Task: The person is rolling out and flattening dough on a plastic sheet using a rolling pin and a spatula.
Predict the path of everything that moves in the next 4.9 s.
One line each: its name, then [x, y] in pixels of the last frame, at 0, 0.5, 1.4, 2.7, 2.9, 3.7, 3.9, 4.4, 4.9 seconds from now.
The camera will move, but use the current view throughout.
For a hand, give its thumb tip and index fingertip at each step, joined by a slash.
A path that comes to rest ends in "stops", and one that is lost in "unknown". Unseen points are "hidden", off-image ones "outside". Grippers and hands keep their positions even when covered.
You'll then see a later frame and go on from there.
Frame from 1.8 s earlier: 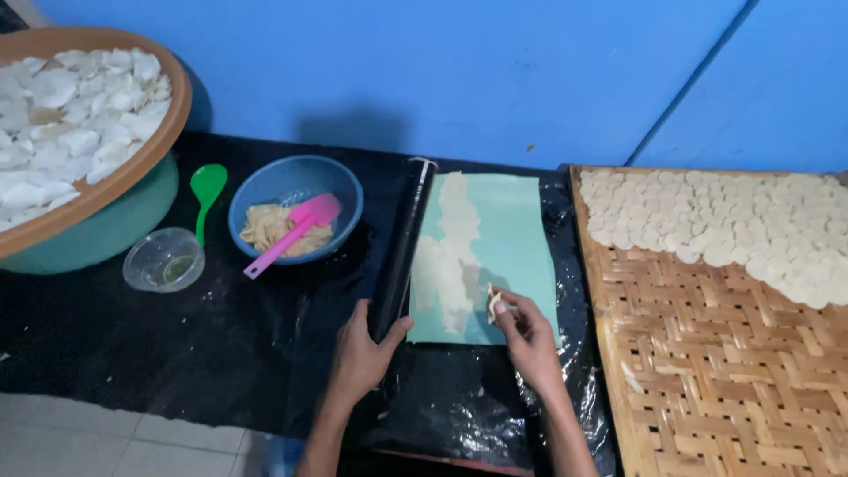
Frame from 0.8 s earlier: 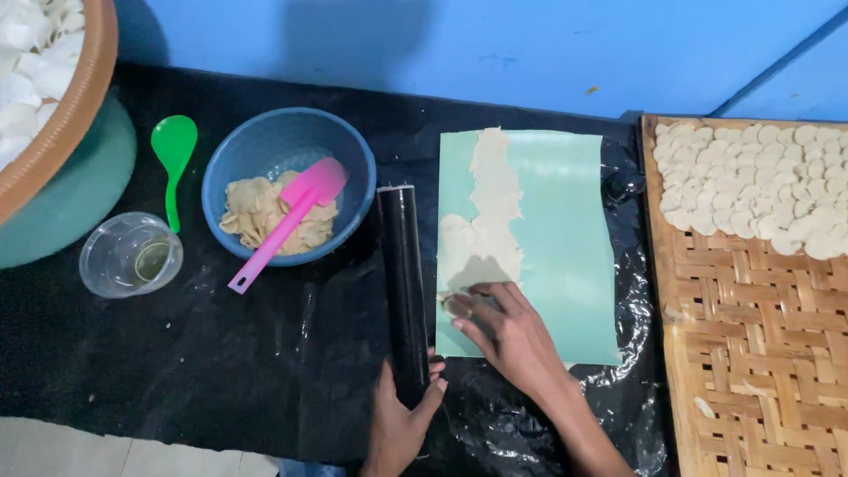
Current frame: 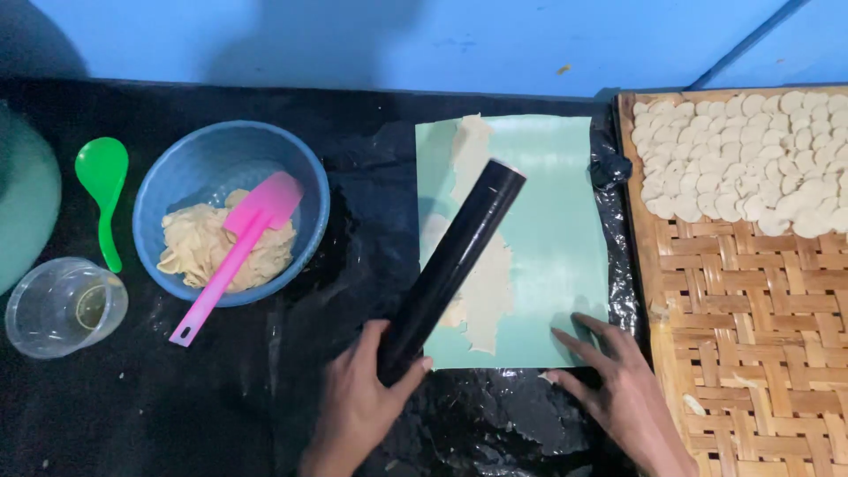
black rolling pin: [448, 272] [460, 306] [457, 280] [453, 300] [453, 287] [462, 275] [460, 293] [464, 341] [465, 309]
left hand: [428, 357]/[391, 325] [427, 335]/[428, 289] [423, 260]/[397, 215] [414, 324]/[411, 276] [416, 306]/[417, 267] [426, 236]/[395, 192] [421, 278]/[400, 235] [421, 368]/[409, 322] [419, 338]/[419, 288]
right hand: [568, 371]/[560, 328] [487, 283]/[493, 230] [475, 220]/[491, 170] [488, 399]/[495, 277] [496, 367]/[515, 267] [494, 230]/[526, 184] [505, 269]/[522, 223] [515, 352]/[535, 309] [487, 384]/[497, 352]

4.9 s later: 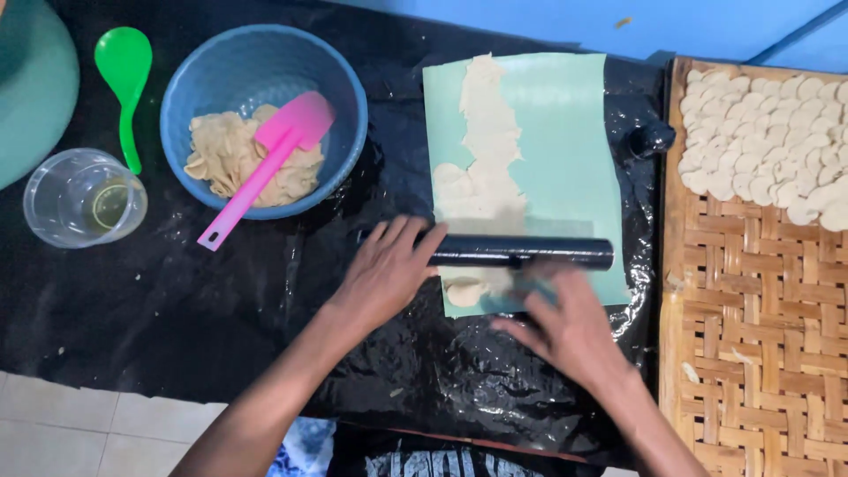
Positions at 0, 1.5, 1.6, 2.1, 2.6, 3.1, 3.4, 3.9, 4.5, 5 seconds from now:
black rolling pin: [485, 250] [469, 219] [476, 225] [470, 223] [462, 238] [474, 269] [474, 239] [469, 208] [468, 227] [473, 169]
left hand: [434, 274]/[440, 224] [431, 249]/[427, 203] [436, 259]/[430, 212] [434, 257]/[428, 204] [442, 269]/[423, 214] [421, 295]/[417, 253] [422, 264]/[423, 219] [437, 198]/[409, 149] [438, 238]/[406, 185] [432, 112]/[395, 65]
right hand: [497, 326]/[512, 296] [509, 297]/[506, 277] [512, 291]/[501, 269] [492, 174]/[501, 142] [493, 210]/[500, 165] [509, 275]/[531, 225] [515, 219]/[523, 182] [503, 156]/[512, 117] [498, 207]/[520, 161] [484, 97]/[511, 61]

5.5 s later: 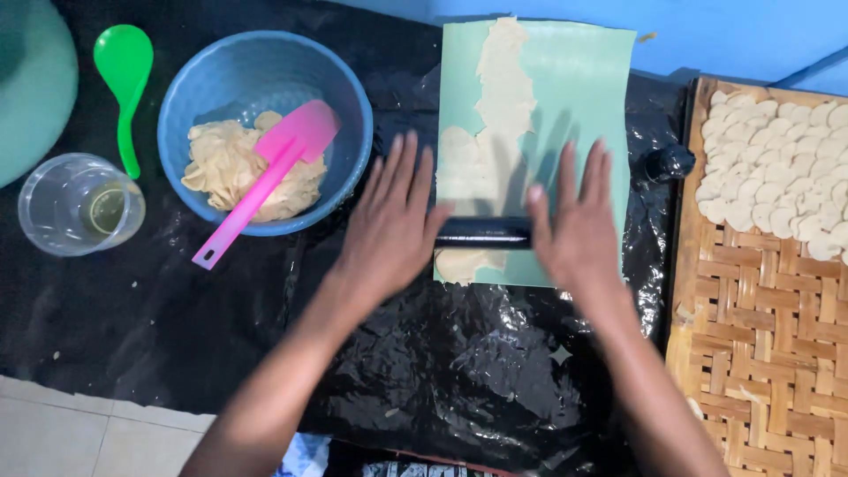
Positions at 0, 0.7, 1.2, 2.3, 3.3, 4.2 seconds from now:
black rolling pin: [485, 232] [475, 263] [489, 237] [475, 290] [466, 349] [483, 243]
left hand: [447, 202]/[419, 152] [445, 268]/[422, 217] [457, 230]/[442, 174] [438, 295]/[416, 242] [407, 364]/[399, 322] [439, 215]/[418, 165]
right hand: [529, 187]/[570, 145] [537, 259]/[568, 216] [547, 205]/[582, 170] [530, 266]/[562, 221] [527, 392]/[546, 358] [532, 185]/[559, 140]

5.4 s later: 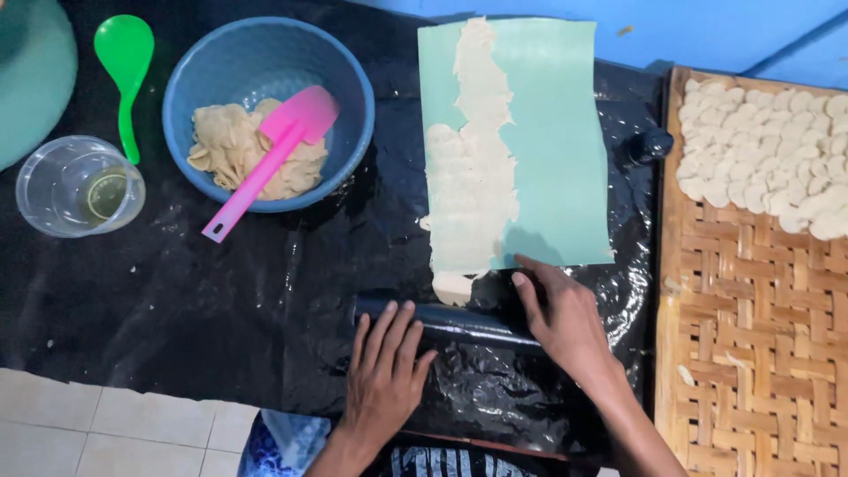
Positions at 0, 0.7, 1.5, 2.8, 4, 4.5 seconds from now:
small piece of dough: [452, 288] [440, 268] [428, 258] [420, 262] [507, 250] [496, 240]
right hand: [520, 277]/[522, 263] [474, 258]/[477, 262] [455, 263]/[456, 267] [439, 269]/[430, 250] [525, 251]/[524, 232] [511, 235]/[508, 221]

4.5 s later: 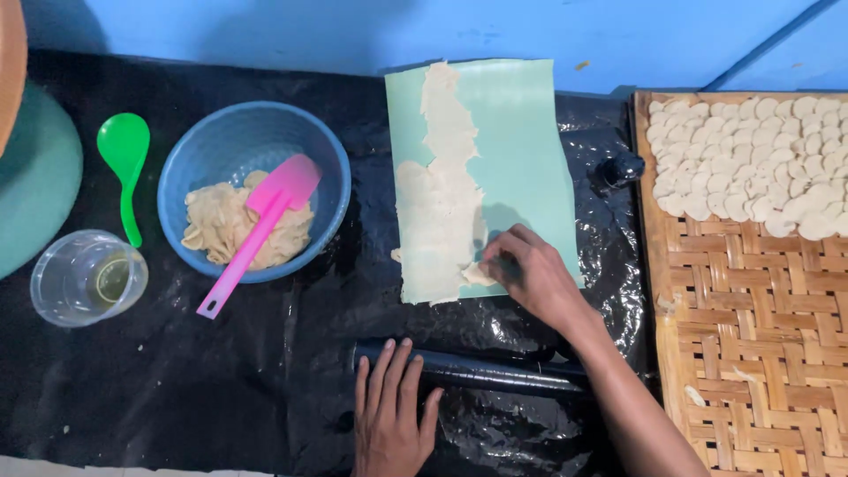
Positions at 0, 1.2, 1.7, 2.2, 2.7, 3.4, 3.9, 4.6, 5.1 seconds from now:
black rolling pin: [477, 372] [457, 276] [460, 329] [461, 326] [452, 286] [449, 272] [450, 293] [442, 289] [455, 323]
left hand: [436, 393]/[418, 359] [464, 299]/[439, 239] [446, 374]/[444, 330] [451, 348]/[454, 306] [462, 294]/[428, 245] [460, 253]/[422, 207] [466, 299]/[428, 245] [449, 294]/[425, 247] [452, 375]/[441, 322]
right hand: [490, 268]/[485, 254] [517, 260]/[531, 216] [524, 351]/[537, 310] [530, 326]/[533, 296] [498, 267]/[502, 225] [487, 232]/[492, 192] [491, 271]/[503, 226] [491, 280]/[508, 237] [507, 352]/[523, 306]

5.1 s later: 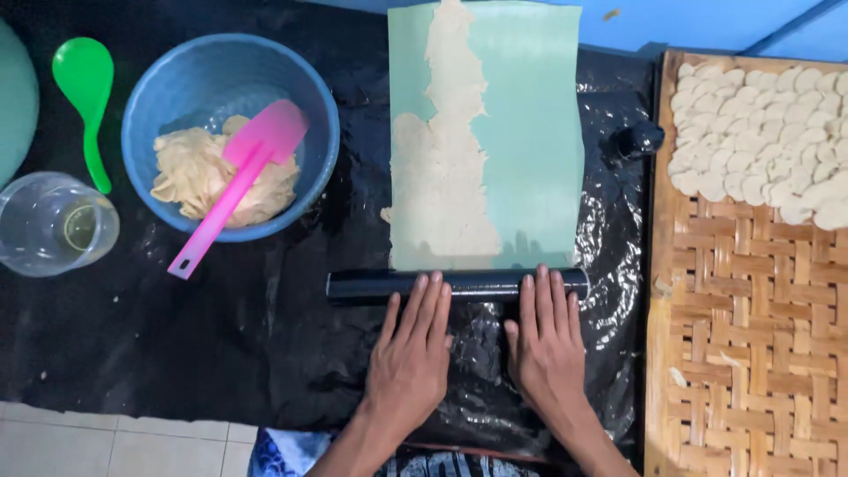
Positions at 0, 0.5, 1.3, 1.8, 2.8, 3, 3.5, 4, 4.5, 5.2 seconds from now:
black rolling pin: [457, 285] [467, 315] [468, 344] [460, 356] [462, 359] [461, 359] [460, 357] [459, 358] [461, 355] [464, 364]
left hand: [449, 337]/[443, 283] [449, 335]/[447, 295] [468, 367]/[450, 326] [463, 375]/[443, 338] [465, 379]/[444, 338] stops
right hand: [508, 318]/[530, 273] [514, 361]/[503, 320] [524, 297]/[513, 280] [498, 269]/[485, 279] [486, 278]/[474, 276] [480, 272]/[468, 275] [472, 290]/[467, 273] [467, 271]/[466, 261] [462, 266]/[467, 253] [466, 288]/[439, 273]

